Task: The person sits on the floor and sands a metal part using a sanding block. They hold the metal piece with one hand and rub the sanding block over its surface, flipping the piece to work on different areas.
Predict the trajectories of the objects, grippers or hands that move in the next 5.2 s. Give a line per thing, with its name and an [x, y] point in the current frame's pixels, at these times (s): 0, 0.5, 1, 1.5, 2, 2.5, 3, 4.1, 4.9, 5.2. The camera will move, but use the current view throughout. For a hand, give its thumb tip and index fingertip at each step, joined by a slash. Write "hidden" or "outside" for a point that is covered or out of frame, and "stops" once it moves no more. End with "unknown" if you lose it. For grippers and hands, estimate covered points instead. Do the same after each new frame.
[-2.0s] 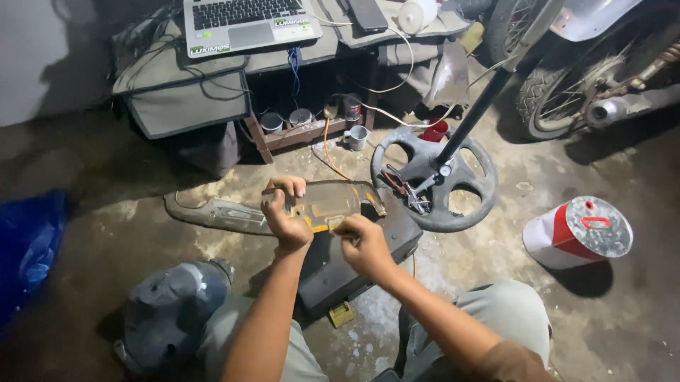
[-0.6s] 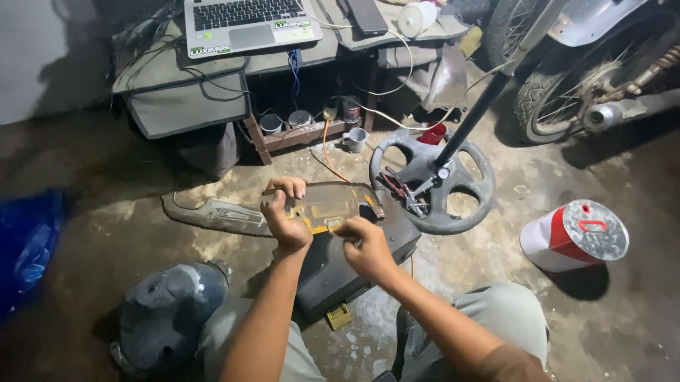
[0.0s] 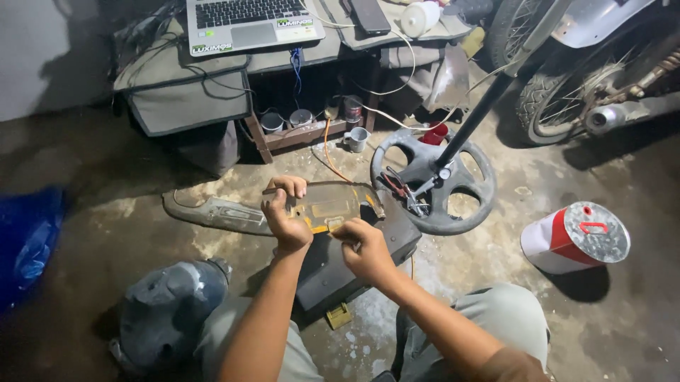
folded brown sandpaper: [347, 240] [352, 234] [357, 230] [360, 222] [345, 237] stops
left hand: [283, 189]/[298, 201] [280, 191]/[293, 203] [272, 181]/[288, 191] [272, 186]/[299, 184] [275, 190]/[294, 190] [283, 194]/[302, 199] stops
right hand: [346, 242]/[335, 240] [352, 238]/[340, 236] [354, 238]/[344, 228] [361, 227]/[351, 218] [343, 239]/[329, 230] [348, 239]/[335, 233] stops

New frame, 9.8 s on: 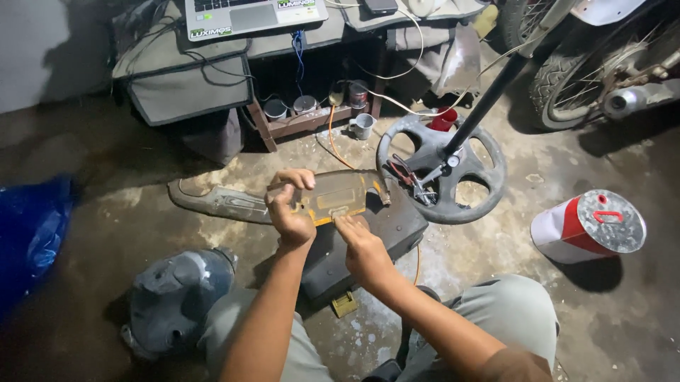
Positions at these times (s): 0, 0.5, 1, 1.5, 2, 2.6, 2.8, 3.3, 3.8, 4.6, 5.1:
folded brown sandpaper: [352, 223] [370, 209] [353, 227] [349, 230] [349, 227] [348, 235] [351, 228] [352, 226] [352, 229] [354, 232] [350, 234]
left hand: [295, 185]/[307, 193] [285, 181]/[293, 188] [284, 180]/[294, 187] [284, 182]/[294, 192] [286, 184]/[298, 193] [292, 185]/[304, 195] [290, 185]/[303, 196] [289, 184]/[301, 195] [291, 187]/[303, 195] stops
right hand: [351, 240]/[334, 217] [372, 206]/[364, 192] [347, 230]/[344, 216] [353, 239]/[335, 223] [354, 233]/[336, 221] [351, 240]/[331, 228] [355, 234]/[338, 223] [355, 233]/[341, 222] [357, 235]/[341, 224] [355, 239]/[338, 226] [352, 240]/[335, 227]

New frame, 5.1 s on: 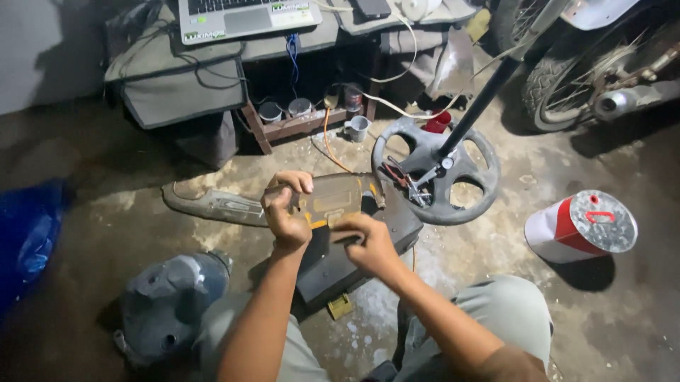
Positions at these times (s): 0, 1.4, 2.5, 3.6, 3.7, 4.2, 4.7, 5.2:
metal chain guard with yellow paint patches: [326, 198] [330, 190] [312, 195] stops
folded brown sandpaper: [346, 236] [379, 205] [352, 216] [350, 213] [347, 210] [349, 208] [348, 208] [341, 206]
left hand: [289, 188]/[304, 199] [275, 179]/[295, 178] [251, 172]/[257, 181] [255, 168]/[258, 180] stops
right hand: [349, 241]/[332, 228] [379, 213]/[373, 201] [356, 232]/[350, 199] [334, 245]/[348, 196] [318, 247]/[341, 192] [325, 243]/[348, 192] [325, 245]/[345, 193] [318, 247]/[336, 192]

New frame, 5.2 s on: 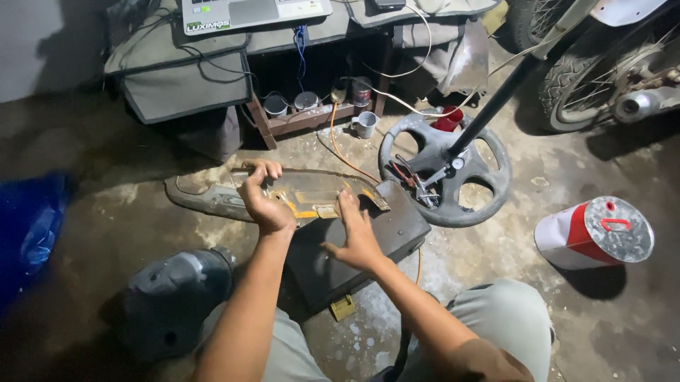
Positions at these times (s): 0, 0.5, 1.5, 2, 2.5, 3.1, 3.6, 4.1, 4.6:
folded brown sandpaper: [346, 205] [348, 206] [357, 216] [356, 217] [366, 217] [355, 215] [349, 212] [349, 211] [372, 208]
left hand: [262, 167]/[261, 180] [261, 168]/[261, 180] [242, 164]/[247, 175] [239, 162]/[245, 170] [244, 165]/[247, 174] [260, 166]/[261, 174] [265, 169]/[265, 178] [267, 171]/[266, 180] [256, 168]/[256, 178]
right hand: [321, 246]/[341, 190] [321, 250]/[343, 195] [349, 244]/[357, 195] [358, 231]/[360, 202] [381, 209]/[378, 202] [348, 206]/[362, 211] [344, 204]/[346, 220] [346, 205]/[345, 222] [362, 204]/[378, 212]

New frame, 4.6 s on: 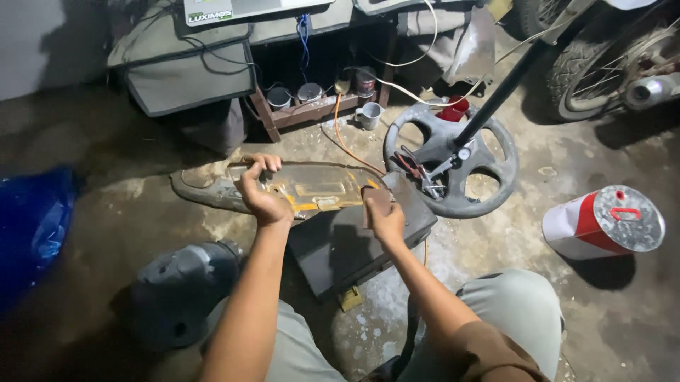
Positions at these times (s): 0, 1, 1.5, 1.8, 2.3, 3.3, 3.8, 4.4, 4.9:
folded brown sandpaper: [377, 204] [360, 211] stops
right hand: [367, 199]/[383, 207] [365, 219]/[351, 198] [360, 223]/[352, 199] [360, 221]/[350, 203] [361, 220]/[349, 208] stops

